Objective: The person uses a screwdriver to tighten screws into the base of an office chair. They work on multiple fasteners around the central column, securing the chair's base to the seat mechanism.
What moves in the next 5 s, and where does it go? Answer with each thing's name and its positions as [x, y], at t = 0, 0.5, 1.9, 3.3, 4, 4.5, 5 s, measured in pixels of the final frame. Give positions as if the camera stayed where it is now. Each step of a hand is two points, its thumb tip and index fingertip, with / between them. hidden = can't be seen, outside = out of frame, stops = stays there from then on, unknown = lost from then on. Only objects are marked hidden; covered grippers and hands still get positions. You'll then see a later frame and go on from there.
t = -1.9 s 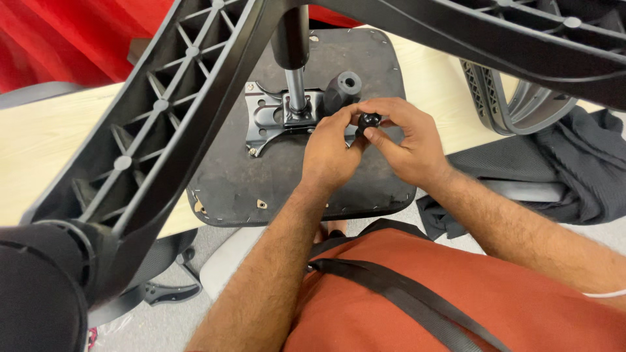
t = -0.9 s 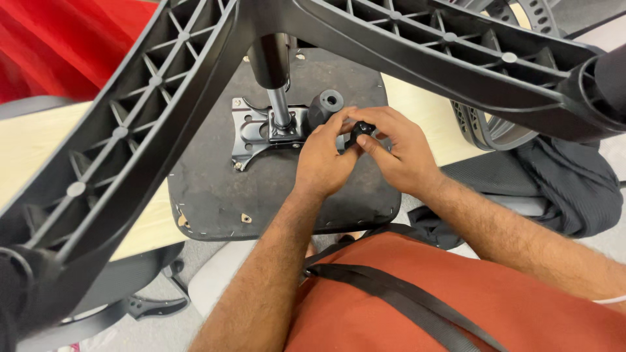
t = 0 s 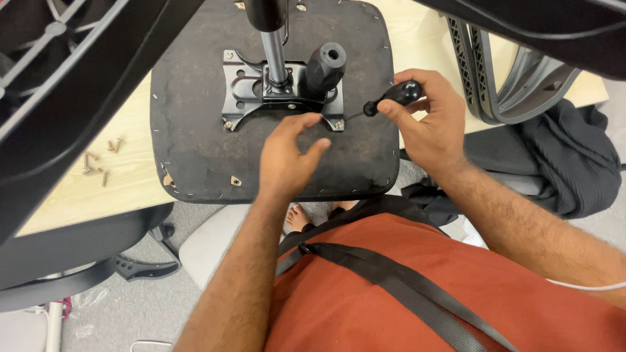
black-handled screwdriver: [385, 101] [377, 131] [407, 123] [361, 133] [355, 119] [353, 123] [348, 127]
small metal screw: hidden hidden [167, 183] [303, 155] [309, 157] stops
left hand: [325, 143]/[317, 118] [175, 176]/[164, 172] [172, 179]/[172, 179] [304, 157]/[303, 154] [312, 159]/[311, 155] stops
right hand: [380, 104]/[395, 82] [376, 140]/[395, 126] [391, 150]/[406, 143] [371, 159]/[376, 148] [352, 135]/[359, 106] [357, 135]/[367, 100] [350, 137]/[359, 106]

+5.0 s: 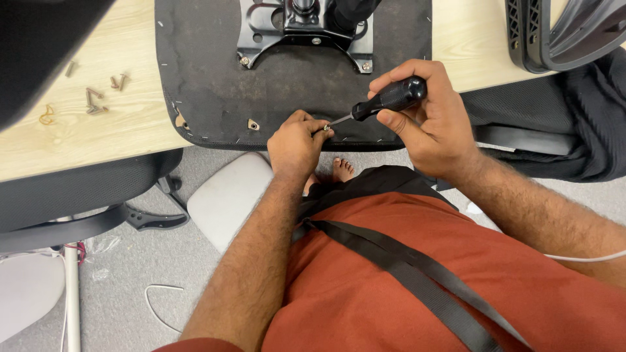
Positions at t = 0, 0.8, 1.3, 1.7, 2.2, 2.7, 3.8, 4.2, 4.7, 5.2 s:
black-handled screwdriver: [379, 103] [354, 113] [339, 126] [356, 125] [349, 124] [361, 115] [349, 115] [345, 107] [342, 112] [346, 114]
small metal screw: [327, 128] [327, 141] [330, 143] [334, 143] [333, 146] [332, 148] hidden hidden hidden hidden
left hand: [332, 131]/[328, 126] [331, 144]/[332, 133] [339, 147]/[331, 139] [340, 149]/[337, 141] [341, 154]/[339, 145] [340, 157]/[334, 150] [370, 133]/[338, 102] [348, 122]/[351, 86] [361, 125]/[341, 102] [365, 127]/[354, 75]
right hand: [382, 114]/[395, 78] [367, 118]/[341, 82] [344, 138]/[320, 96] [339, 153]/[344, 106] [345, 142]/[332, 111] [342, 141]/[364, 111] [342, 137]/[342, 109] [344, 144]/[327, 114] [335, 145]/[333, 119] [343, 146]/[334, 128]

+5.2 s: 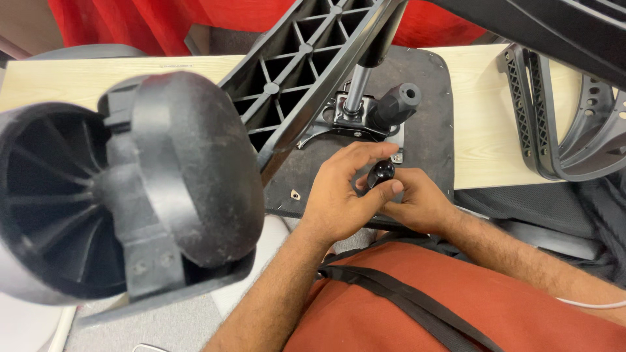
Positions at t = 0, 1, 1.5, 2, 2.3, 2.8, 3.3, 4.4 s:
left hand: [400, 188]/[394, 148] [402, 188]/[384, 157] [400, 185]/[394, 140] [401, 188]/[387, 161] [397, 186]/[398, 148] [401, 191]/[392, 162] [398, 192]/[394, 141] [402, 194]/[386, 160]

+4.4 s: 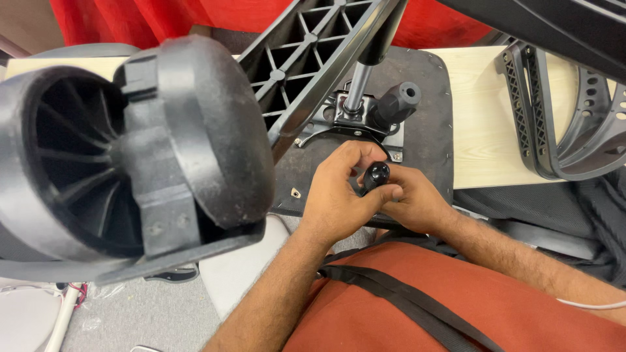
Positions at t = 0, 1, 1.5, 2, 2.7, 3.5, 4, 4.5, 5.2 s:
left hand: [399, 193]/[382, 160] [393, 186]/[387, 156] [403, 197]/[383, 150] [395, 190]/[395, 156] [391, 187]/[389, 153] [394, 191]/[387, 157] [395, 192]/[389, 148] [388, 186]/[388, 156] [397, 189]/[389, 157]

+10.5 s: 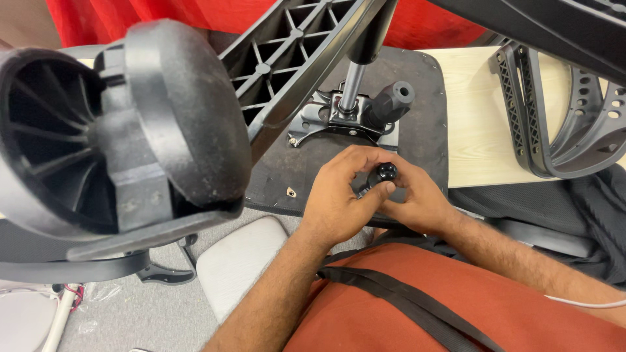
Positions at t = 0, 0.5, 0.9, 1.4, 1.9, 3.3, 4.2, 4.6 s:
left hand: [390, 190]/[389, 160] [369, 199]/[364, 163] [374, 213]/[362, 187] [367, 198]/[368, 174] [382, 209]/[369, 180] [373, 197]/[370, 179] [367, 197]/[367, 178] [378, 206]/[368, 180]
right hand: [373, 200]/[370, 166] [368, 200]/[370, 183] [360, 209]/[376, 186] [377, 192]/[374, 142] [365, 203]/[372, 152] [386, 185]/[375, 144] [379, 185]/[374, 146] [365, 198]/[372, 156]

